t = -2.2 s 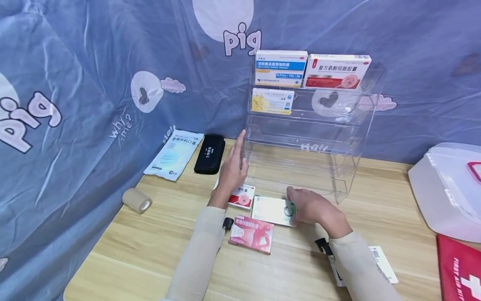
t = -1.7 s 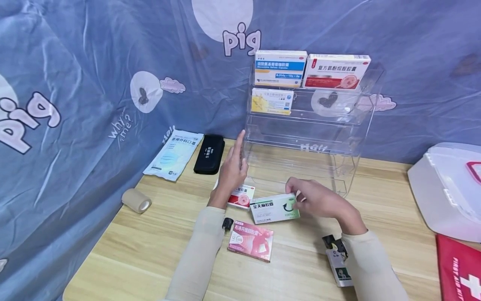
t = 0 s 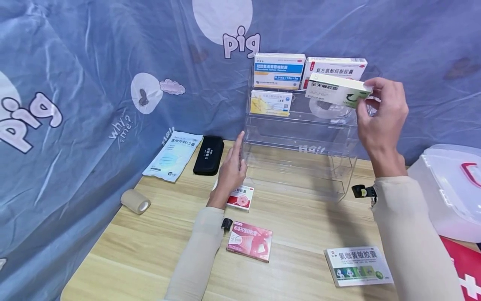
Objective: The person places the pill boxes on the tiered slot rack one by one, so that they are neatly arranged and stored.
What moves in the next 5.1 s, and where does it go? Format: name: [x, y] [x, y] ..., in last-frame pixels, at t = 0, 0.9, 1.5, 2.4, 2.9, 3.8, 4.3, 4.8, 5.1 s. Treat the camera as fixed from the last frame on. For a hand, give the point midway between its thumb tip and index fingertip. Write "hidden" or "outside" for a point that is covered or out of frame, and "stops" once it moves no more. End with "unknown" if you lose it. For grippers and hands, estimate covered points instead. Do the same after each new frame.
white pill box with green ring logo: [338, 91] [317, 106] stops
pink-red pill box: [250, 241] [250, 241] [250, 241] [250, 241] [250, 241] [250, 240] [250, 250] [252, 260] [253, 262]
right hand: [373, 89] [349, 97] [345, 98] [336, 113] [297, 168] [261, 244] [261, 257] [266, 264] [267, 260]

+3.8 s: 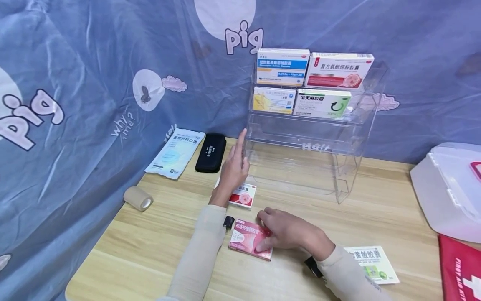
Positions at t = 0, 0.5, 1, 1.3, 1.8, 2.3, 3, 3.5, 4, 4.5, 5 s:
pink-red pill box: [252, 240] [251, 250] [252, 260] [254, 262] [268, 233] [287, 192] [325, 132] [315, 126] [291, 128] [271, 126] [271, 127]
right hand: [264, 243] [263, 256] [268, 263] [269, 259] [283, 224] [303, 185] [351, 128] [337, 125] [315, 123] [298, 127] [295, 131]

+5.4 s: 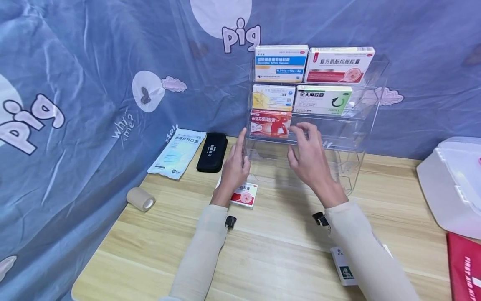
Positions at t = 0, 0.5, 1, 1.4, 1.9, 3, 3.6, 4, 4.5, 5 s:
white pill box with red stripe: [240, 193] [240, 193] [240, 193] [239, 194] [246, 199] [249, 201] [251, 205] [255, 201] [273, 186] [305, 145]
right hand: [296, 138] [274, 175] [261, 194] [258, 199] [269, 203] [271, 206] [273, 201] [278, 195] [297, 179] [337, 147]

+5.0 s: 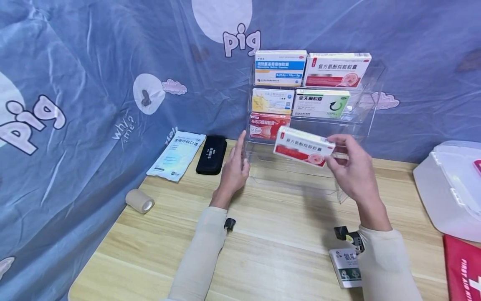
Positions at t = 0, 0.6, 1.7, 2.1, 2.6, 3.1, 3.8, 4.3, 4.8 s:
white pill box with red stripe: [304, 147] [326, 127] [315, 132] stops
white pill box with green picture strip: [347, 268] [347, 268] [347, 268] [347, 268] [347, 268] [347, 268] [347, 268] [361, 266] [360, 268]
right hand: [335, 149] [357, 132] [342, 125] [342, 129] [348, 136] [350, 173] [365, 247] [369, 263] [376, 259]

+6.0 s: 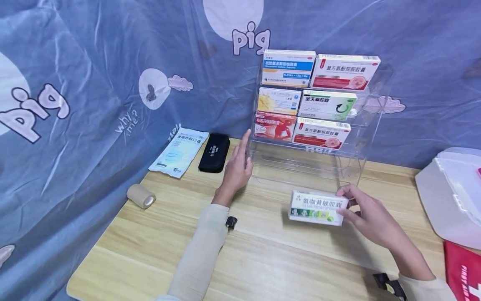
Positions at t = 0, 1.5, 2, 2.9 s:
white pill box with green picture strip: [318, 208] [279, 154] [274, 153] [274, 153]
right hand: [344, 206] [307, 155] [308, 158] [309, 160]

